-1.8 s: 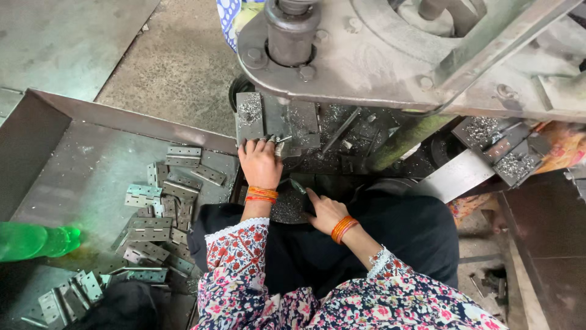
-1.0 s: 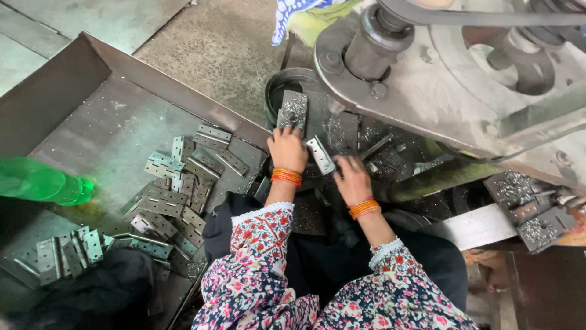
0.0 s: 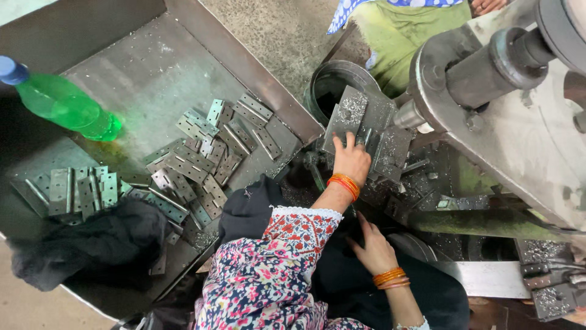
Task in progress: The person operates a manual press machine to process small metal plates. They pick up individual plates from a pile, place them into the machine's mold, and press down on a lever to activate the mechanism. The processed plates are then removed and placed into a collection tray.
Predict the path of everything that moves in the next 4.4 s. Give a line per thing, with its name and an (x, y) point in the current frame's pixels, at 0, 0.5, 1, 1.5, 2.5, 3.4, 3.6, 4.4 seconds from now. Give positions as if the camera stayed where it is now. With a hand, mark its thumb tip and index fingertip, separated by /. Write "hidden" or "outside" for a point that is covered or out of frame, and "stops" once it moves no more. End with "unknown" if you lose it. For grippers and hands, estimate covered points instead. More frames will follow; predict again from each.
press lever with black grip: (353, 220) (354, 223) (338, 226) (342, 221) (352, 210) stops
steel hinge plate: (366, 139) (366, 141) (371, 153) stops
left hand: (362, 163)/(359, 159) (362, 166)/(361, 161) (337, 219)/(339, 207) (364, 295)/(363, 284) outside outside outside outside
right hand: (350, 241)/(361, 211) (351, 241)/(361, 216) (339, 251)/(346, 225) (343, 239)/(351, 233) (357, 243)/(366, 219) (364, 240)/(370, 223) (364, 238)/(369, 222) (366, 243)/(371, 224)

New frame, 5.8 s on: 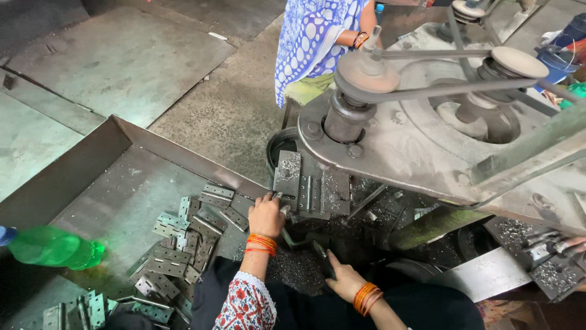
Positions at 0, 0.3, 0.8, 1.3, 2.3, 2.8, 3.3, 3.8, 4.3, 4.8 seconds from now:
left hand: (278, 213)/(278, 198) (278, 213)/(278, 199) (275, 211)/(271, 199) (278, 212)/(271, 202) (278, 212)/(271, 201) (276, 207)/(267, 198) (277, 205)/(269, 195) (280, 209)/(273, 196) (292, 212)/(289, 201) (296, 210)/(295, 200)
right hand: (327, 281)/(330, 248) (324, 269)/(322, 252) (326, 265)/(328, 249) (329, 293)/(327, 259) (337, 275)/(341, 252) (331, 276)/(321, 268) (332, 293)/(331, 254) (331, 293)/(326, 252) (327, 288)/(328, 251) (324, 282)/(327, 246)

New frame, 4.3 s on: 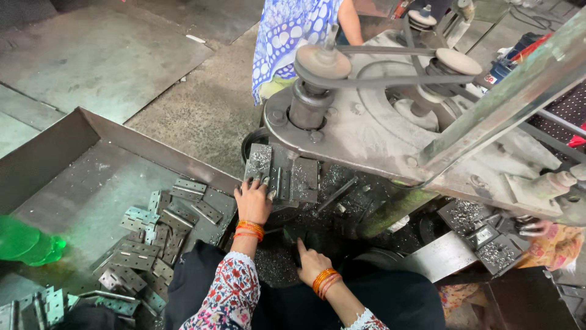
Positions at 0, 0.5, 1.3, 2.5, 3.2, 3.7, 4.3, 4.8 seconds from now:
press lever with black grip: (295, 248) (293, 242) (288, 248) (290, 254) (293, 246) (291, 259) (291, 244) (294, 242)
steel hinge plate: (278, 182) (277, 175) (273, 172) (274, 165) (274, 157) (276, 153) (282, 160) (282, 160)
left hand: (267, 197)/(264, 187) (272, 196)/(271, 188) (271, 190)/(269, 187) (272, 186)/(272, 181) (274, 178)/(272, 174) (275, 179)/(274, 172) (194, 209)/(182, 200) (174, 256)/(163, 250)
right hand: (300, 269)/(301, 235) (297, 262)/(300, 230) (288, 264)/(295, 236) (291, 272)/(298, 245) (294, 263)/(299, 236) (291, 278)/(298, 251) (293, 258)/(296, 238) (292, 256)/(297, 235)

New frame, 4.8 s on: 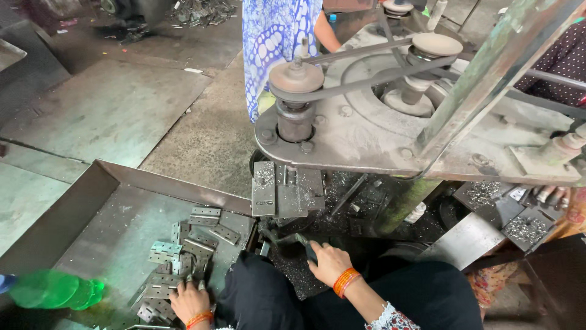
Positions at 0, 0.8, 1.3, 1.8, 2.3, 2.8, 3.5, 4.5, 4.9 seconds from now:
press lever with black grip: (309, 249) (308, 239) (307, 241) (310, 242) (311, 239) (302, 237) (298, 237) (291, 264) (293, 252)
steel hinge plate: hidden hidden hidden hidden (183, 263) (234, 202) (286, 193) (279, 181) (277, 172)
left hand: (200, 282)/(188, 278) (202, 280)/(195, 272) (204, 268)/(195, 255) (205, 269)/(198, 252) (196, 267)/(186, 252) (236, 210)/(234, 188) (283, 214)/(282, 203) (280, 197)/(278, 194) (279, 190)/(278, 189)
right hand: (310, 263)/(312, 242) (309, 260)/(313, 237) (310, 261)/(314, 236) (311, 261)/(315, 237) (306, 258)/(312, 232) (305, 257)/(309, 234) (307, 258)/(311, 230) (309, 282)/(311, 253) (312, 269)/(315, 243)

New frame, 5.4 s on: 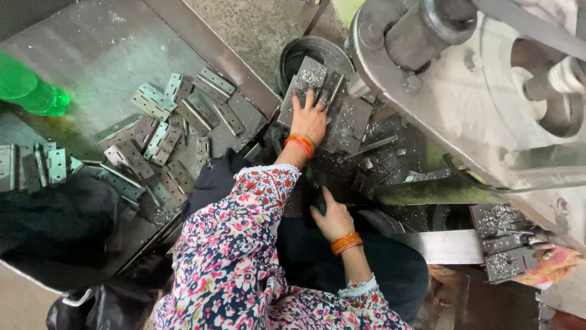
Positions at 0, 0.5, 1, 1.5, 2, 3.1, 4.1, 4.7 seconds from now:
press lever with black grip: (318, 195) (315, 203) (324, 204) (323, 206) (323, 206) (314, 199) (315, 199) (306, 198)
steel hinge plate: (334, 92) (333, 94) (325, 132) (328, 138) (329, 129) (330, 105) (331, 93) (334, 86)
left hand: (323, 119)/(322, 112) (321, 121)/(321, 110) (308, 156)/(312, 143) (318, 148)/(323, 137) (311, 127)/(313, 108) (321, 125)/(319, 121) (323, 123)/(320, 112) (294, 106)/(287, 88)
right hand: (313, 210)/(327, 187) (309, 218)/(323, 193) (315, 212)/(329, 187) (336, 187)/(352, 164) (337, 154)/(339, 139) (310, 217)/(323, 191) (312, 215)/(325, 191) (314, 206)/(323, 184)

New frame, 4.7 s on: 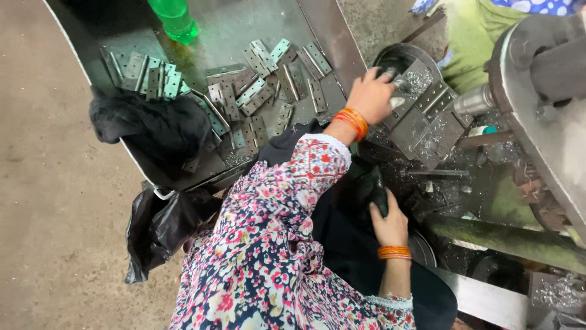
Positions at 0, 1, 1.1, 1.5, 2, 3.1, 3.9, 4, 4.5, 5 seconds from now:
press lever with black grip: (378, 192) (386, 198) (388, 198) (395, 198) (391, 191) (371, 197) (371, 199) (375, 198) (363, 198) (377, 195)
steel hinge plate: hidden (304, 76) (346, 84) (419, 129) (423, 123) (428, 113) (431, 106) (433, 103) (433, 103) (437, 104)
left hand: (397, 104)/(397, 85) (294, 80)/(293, 60) (334, 83)/(340, 60) (406, 140)/(405, 131) (409, 138)/(403, 135) (409, 131)/(409, 124) (410, 126)/(407, 121) (412, 125)/(409, 121) (407, 127)/(408, 117) (417, 126)/(421, 112)
right hand: (373, 206)/(389, 189) (371, 206)/(389, 188) (371, 206)/(389, 188) (373, 208)/(391, 190) (369, 206)/(390, 185) (350, 214)/(375, 193) (355, 211)/(376, 193) (358, 210)/(381, 191) (348, 211)/(372, 195) (360, 212)/(382, 192)

